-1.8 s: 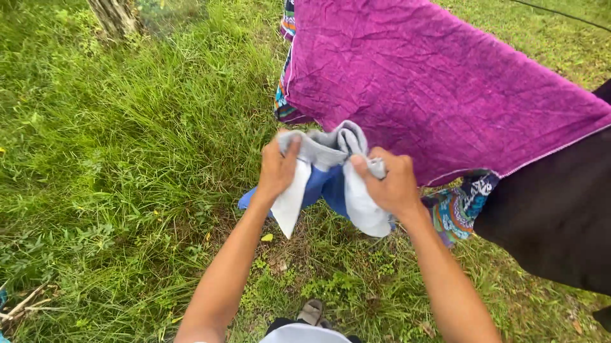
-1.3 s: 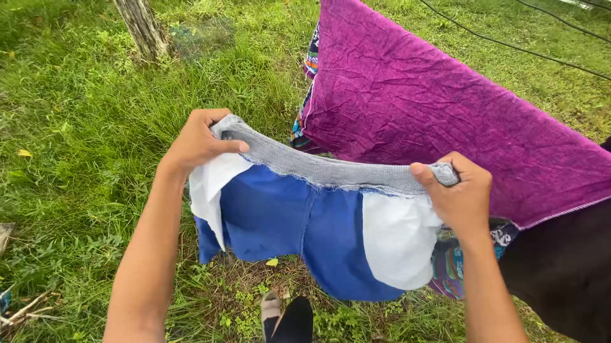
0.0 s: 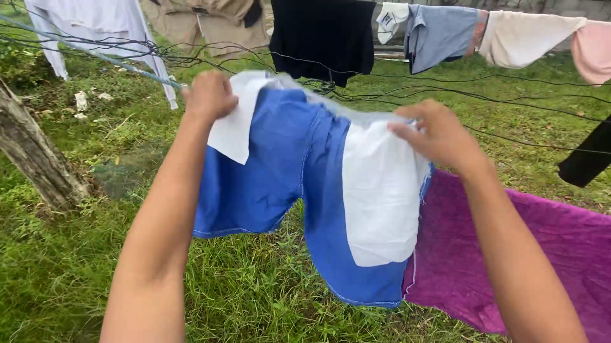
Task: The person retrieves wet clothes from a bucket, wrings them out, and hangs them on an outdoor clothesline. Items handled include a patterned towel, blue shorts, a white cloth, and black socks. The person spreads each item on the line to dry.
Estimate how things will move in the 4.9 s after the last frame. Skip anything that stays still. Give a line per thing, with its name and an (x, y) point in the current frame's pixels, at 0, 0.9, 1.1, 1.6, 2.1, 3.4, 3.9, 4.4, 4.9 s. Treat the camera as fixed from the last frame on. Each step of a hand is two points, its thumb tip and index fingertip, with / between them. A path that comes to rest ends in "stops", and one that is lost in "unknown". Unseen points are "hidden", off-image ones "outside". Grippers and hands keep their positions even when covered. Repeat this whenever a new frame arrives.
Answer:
blue shorts with white pockets: (310, 181) (294, 186) (302, 191) (295, 165) hidden hidden hidden hidden hidden
left hand: (230, 94)/(230, 95) (186, 95)/(182, 93) (202, 100)/(196, 101) (442, 212)/(447, 198) outside outside outside outside outside
right hand: (395, 131)/(393, 116) (389, 190)/(388, 184) (392, 193)/(392, 184) (477, 221)/(505, 203) outside outside outside outside outside

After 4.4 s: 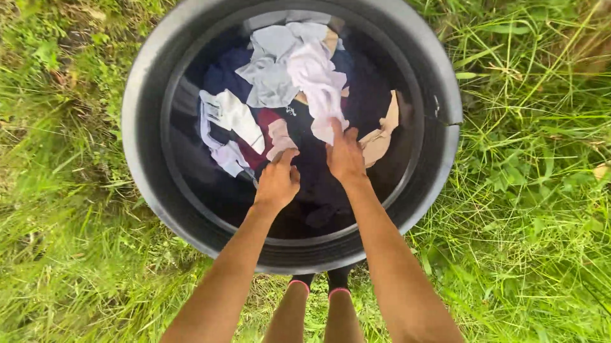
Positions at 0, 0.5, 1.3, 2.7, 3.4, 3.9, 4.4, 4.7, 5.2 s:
pale pink underwear: (318, 88) (323, 156) (324, 262) hidden hidden hidden hidden outside hidden
left hand: (293, 170)/(297, 153) (319, 171)/(322, 167) (292, 224)/(297, 231) outside outside outside outside outside outside
right hand: (329, 145)/(332, 121) (332, 179)/(334, 171) (349, 176)/(349, 142) outside outside unknown

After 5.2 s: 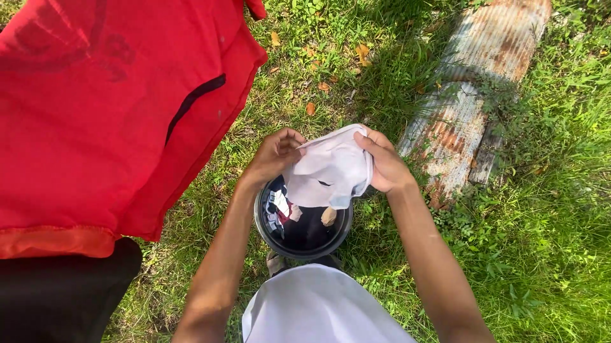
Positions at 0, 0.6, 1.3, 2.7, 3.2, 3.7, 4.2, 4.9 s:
pale pink underwear: (329, 169) (337, 143) (301, 137) (310, 147) (307, 146) (285, 130) (207, 186) outside
left hand: (302, 154)/(302, 141) (303, 150)/(306, 154) (307, 152)/(285, 107) (234, 145)/(233, 144) (200, 169)/(198, 163) (208, 163)/(202, 157) (114, 211)/(109, 211) outside
right hand: (355, 136)/(343, 132) (338, 148)/(351, 105) (316, 171)/(313, 145) (378, 131)/(367, 119) (409, 110)/(414, 116) (366, 111)/(351, 104) (274, 154)/(274, 157) (59, 329)/(50, 330)

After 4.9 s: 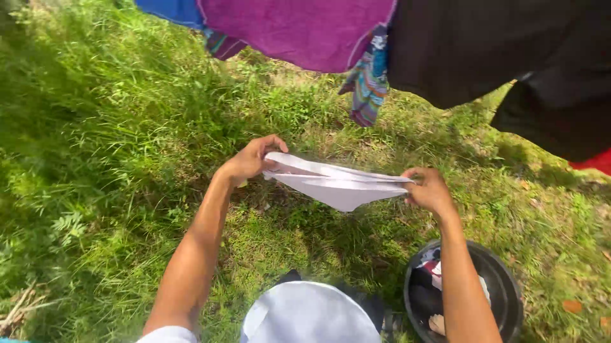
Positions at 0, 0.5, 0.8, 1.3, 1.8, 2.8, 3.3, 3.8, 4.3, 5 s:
pale pink underwear: (339, 185) (142, 121) (78, 85) outside outside outside outside outside outside outside
left hand: (275, 168)/(285, 154) (57, 131)/(48, 119) outside outside outside outside outside outside outside outside
right hand: (406, 184)/(403, 177) (218, 90)/(222, 85) (153, 52)/(151, 52) outside outside outside outside outside outside outside

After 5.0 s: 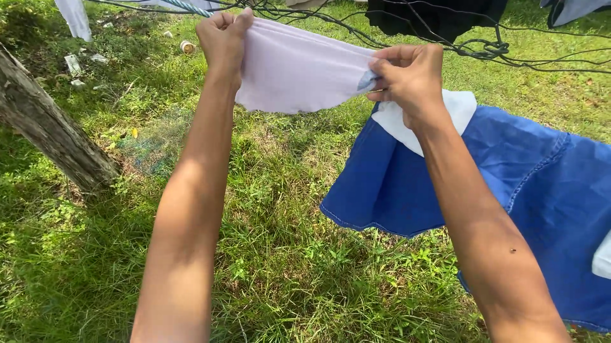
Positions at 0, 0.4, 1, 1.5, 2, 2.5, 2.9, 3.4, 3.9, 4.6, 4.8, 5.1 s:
pale pink underwear: (298, 69) (300, 83) (299, 99) hidden hidden hidden hidden hidden hidden hidden hidden hidden
left hand: (252, 12)/(241, 30) (261, 46)/(234, 46) (523, 204)/(527, 194) outside outside outside outside outside outside outside outside outside
right hand: (368, 59)/(370, 62) (380, 91)/(382, 77) (567, 227)/(594, 203) outside outside outside outside outside outside outside outside outside

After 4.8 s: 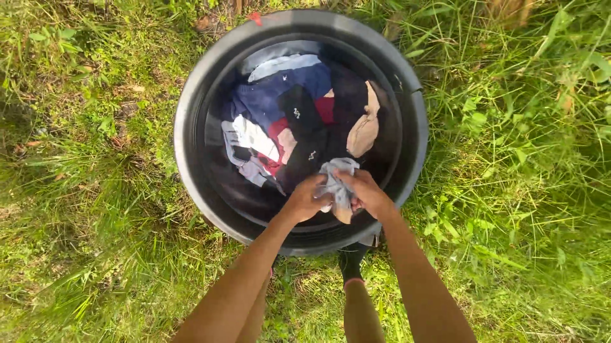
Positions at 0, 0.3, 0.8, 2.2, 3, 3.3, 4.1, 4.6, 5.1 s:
grey socks with tan patches: (338, 186) (335, 183) (335, 177) (353, 164) (359, 176) (347, 190) (342, 175) (337, 158) (337, 158)
black socks with white logo: (302, 122) (302, 122) (302, 122) (296, 86) (284, 115) (286, 109) hidden hidden (406, 253)
left hand: (337, 199)/(332, 180) (326, 183)/(320, 180) (303, 169)/(312, 163) (288, 125)/(279, 122) (263, 143)/(262, 144) (279, 134)/(269, 131) (277, 204)/(274, 186) (286, 187)/(273, 189) (303, 193)/(307, 196)
right hand: (336, 174)/(339, 181) (338, 195)/(343, 184) (347, 192)/(352, 182) (345, 179)/(362, 186) (372, 186)/(369, 171) (355, 183)/(355, 165) (310, 176)/(315, 151) (318, 205)/(326, 199) (307, 209)/(314, 197)

